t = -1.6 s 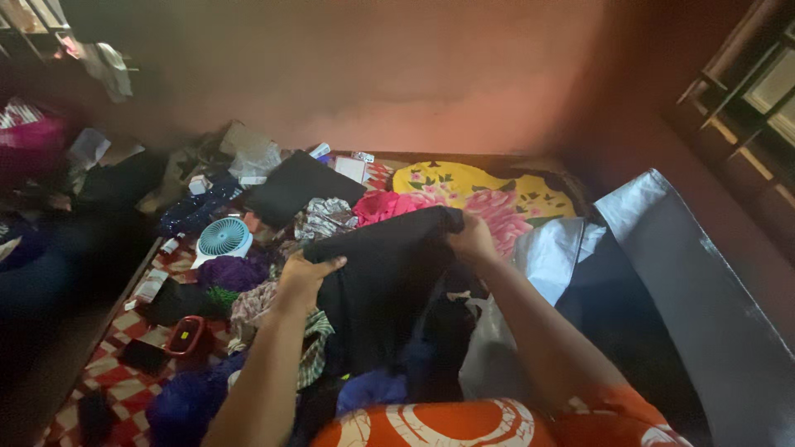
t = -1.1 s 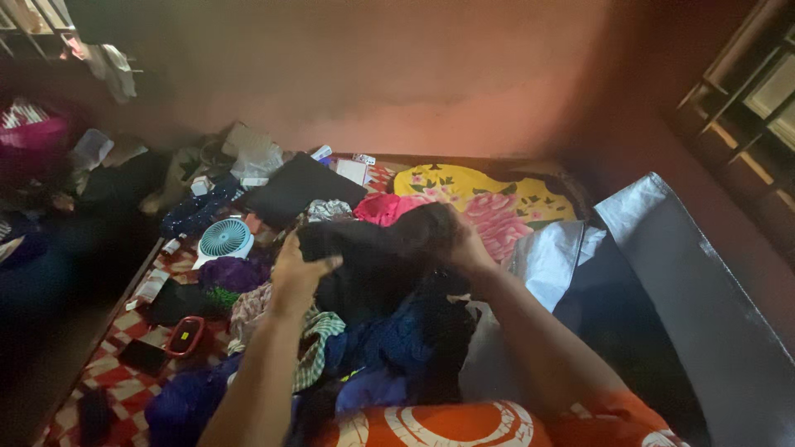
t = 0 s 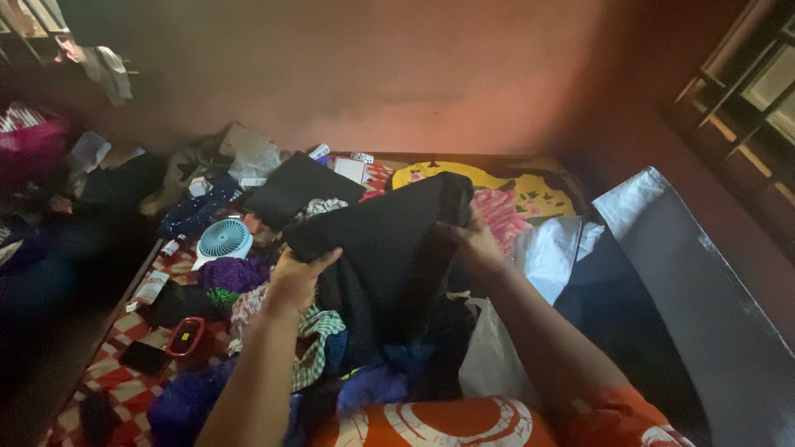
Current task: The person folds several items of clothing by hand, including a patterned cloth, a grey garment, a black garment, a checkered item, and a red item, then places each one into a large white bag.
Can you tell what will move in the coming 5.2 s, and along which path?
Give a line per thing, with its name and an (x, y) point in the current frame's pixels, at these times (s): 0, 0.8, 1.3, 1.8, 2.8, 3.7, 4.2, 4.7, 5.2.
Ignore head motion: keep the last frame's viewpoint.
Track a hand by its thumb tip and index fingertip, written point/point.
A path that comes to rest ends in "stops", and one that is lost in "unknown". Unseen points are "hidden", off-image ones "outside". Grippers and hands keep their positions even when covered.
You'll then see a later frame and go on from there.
black garment: (385, 255) (432, 245) (449, 265) (434, 289) (390, 306) (411, 305) (393, 313) (406, 295) (412, 279)
left hand: (338, 255)/(335, 236) (431, 283)/(432, 246) (381, 256)/(382, 247) (386, 298)/(416, 282) (347, 296)/(394, 294) (381, 314)/(385, 296) (384, 330)/(380, 309) (398, 286)/(375, 247) (412, 295)/(386, 248)
right hand: (438, 228)/(439, 205) (412, 248)/(418, 222) (420, 262)/(411, 224) (357, 283)/(342, 235) (444, 255)/(415, 262) (433, 269)/(426, 281) (409, 336)/(395, 268) (415, 296)/(410, 282) (419, 298)/(403, 278)

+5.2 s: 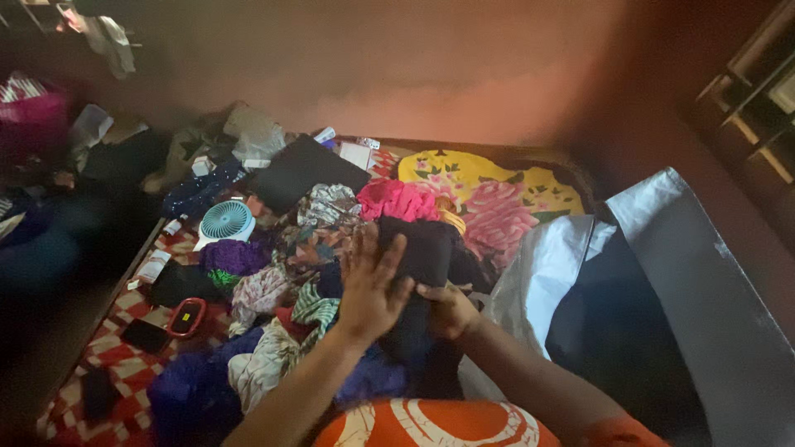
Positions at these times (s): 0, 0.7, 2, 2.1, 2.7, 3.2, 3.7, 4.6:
black garment: (416, 273) (398, 273) (359, 258) (359, 256) (452, 265) (588, 350) (580, 347) hidden
left hand: (416, 289)/(391, 240) (386, 279)/(389, 280) (343, 269)/(369, 262) (341, 267)/(366, 259) (423, 266)/(442, 267) (532, 331)/(539, 336) (554, 327)/(560, 332) (217, 322)/(233, 318)
right hand: (422, 292)/(406, 271) (417, 264)/(430, 228) (382, 327)/(379, 267) (385, 325)/(385, 265) (470, 332)/(468, 288) (604, 381)/(596, 359) (606, 371)/(622, 365) (535, 300)/(521, 306)

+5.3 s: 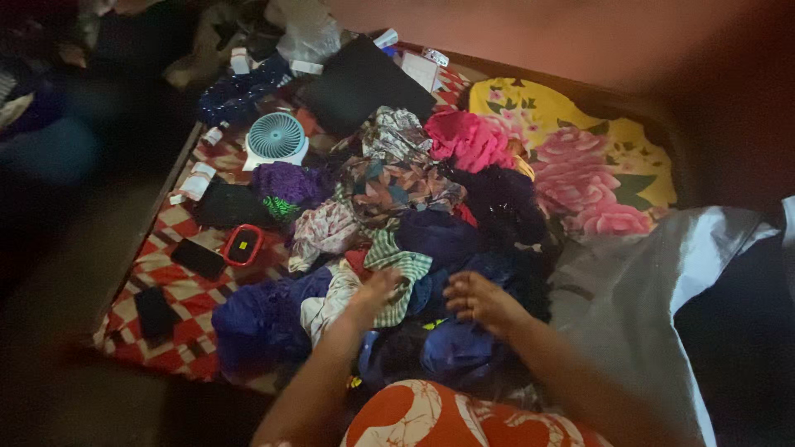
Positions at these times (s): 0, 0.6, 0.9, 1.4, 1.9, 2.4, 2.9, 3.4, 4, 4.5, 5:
green and white checkered garment: (397, 271) (393, 253) (425, 269) (455, 292) (524, 345) (547, 281) (569, 305) (547, 306) (544, 312) (586, 316) outside
left hand: (392, 275)/(400, 274) (388, 262)/(388, 253) (436, 292)/(439, 283) (443, 321)/(454, 314) (460, 275)/(466, 266) (530, 221)/(534, 211) (519, 256)/(516, 252) (487, 236)/(475, 226) (466, 233)/(447, 199) (486, 261)/(490, 224) (453, 321)/(444, 285)
right hand: (464, 284)/(453, 282) (459, 307)/(453, 305) (451, 299)/(440, 296) (516, 256)/(502, 253) (593, 335)/(554, 336) (578, 311)/(572, 269) (608, 232)/(586, 241) (610, 272)/(603, 241) (644, 257)/(636, 244) (706, 233)/(694, 223) outside

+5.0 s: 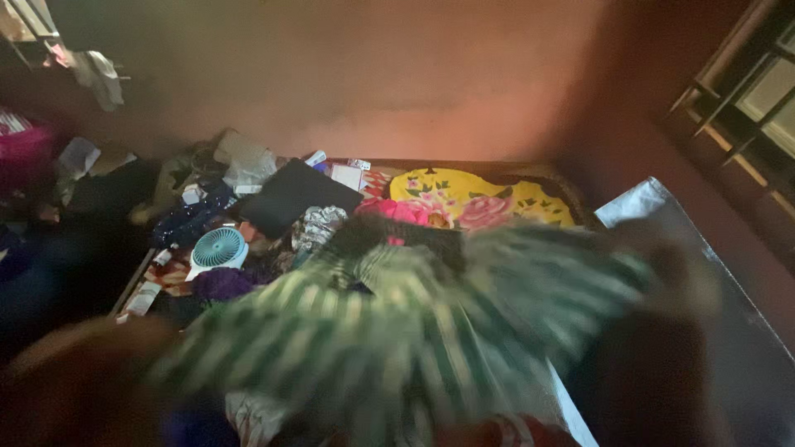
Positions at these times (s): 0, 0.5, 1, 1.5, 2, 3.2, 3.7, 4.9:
green and white checkered garment: (404, 325) (411, 329) (371, 249) (384, 263) (376, 260) (415, 311) (379, 295) (401, 301)
left hand: (241, 271)/(234, 248) (219, 258)/(200, 218) (252, 218)/(251, 198) (268, 284)/(267, 231) (245, 227)/(250, 215) (410, 269)/(399, 222) (358, 238)/(356, 227) (379, 298)/(390, 294)
right hand: (543, 256)/(535, 224) (552, 214)/(553, 192) (508, 185)/(501, 175) (516, 205)/(510, 176) (493, 189)/(486, 190) (414, 223)/(397, 191) (432, 263)/(427, 251) (419, 246)/(406, 223)

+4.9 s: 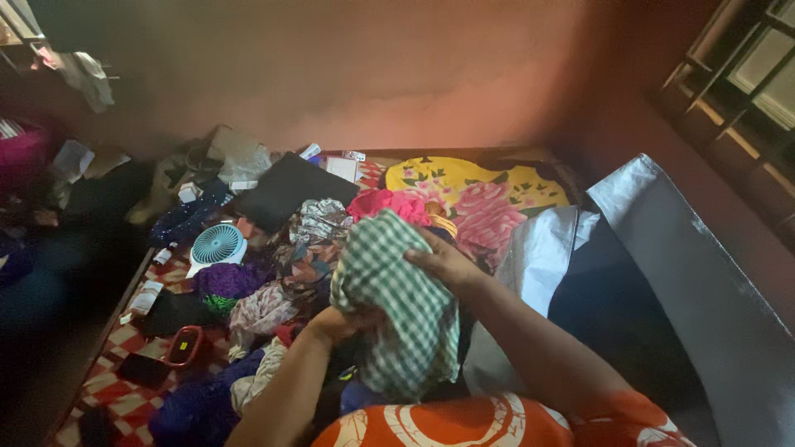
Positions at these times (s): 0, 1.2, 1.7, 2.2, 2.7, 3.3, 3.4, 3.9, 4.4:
green and white checkered garment: (397, 304) (432, 251) (395, 266) (431, 276) (436, 272) (439, 278) (440, 276) (436, 274) (458, 269)
left hand: (376, 302)/(387, 297) (378, 315)/(390, 314) (465, 307)/(461, 261) (365, 253)/(351, 221) (396, 279)/(395, 272) (390, 279)/(393, 280) (393, 287)/(396, 285) (405, 311)/(393, 312) (344, 306)/(345, 307)
right hand: (412, 249)/(399, 227) (433, 237)/(419, 206) (433, 250)/(406, 222) (456, 241)/(434, 221) (441, 232)/(420, 217) (438, 234)/(417, 222) (439, 236)/(419, 224) (449, 241)/(427, 233) (489, 233)/(467, 224)

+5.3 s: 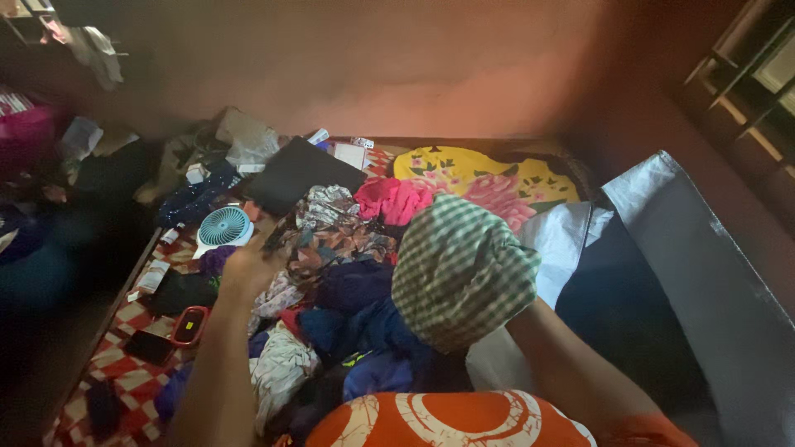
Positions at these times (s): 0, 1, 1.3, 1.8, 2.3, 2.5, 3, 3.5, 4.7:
green and white checkered garment: (462, 271) (420, 295) (434, 290) (397, 273) (402, 289) (392, 280) (409, 305) (403, 269) (373, 250)
left hand: (290, 257)/(274, 229) (442, 257)/(424, 204) (398, 273)/(399, 227) (375, 252)/(364, 234) (364, 258)/(362, 247) (348, 249)/(350, 245) (369, 249)/(377, 245) (390, 271)/(395, 258) (357, 267)/(366, 249)
right hand: (479, 235)/(456, 233) (439, 246)/(419, 252) (452, 249)/(432, 257) (465, 223)/(454, 234) (475, 214)/(467, 225) (485, 224)/(485, 220) (436, 257)/(431, 245) (436, 247)/(425, 230) (390, 291)/(429, 239)

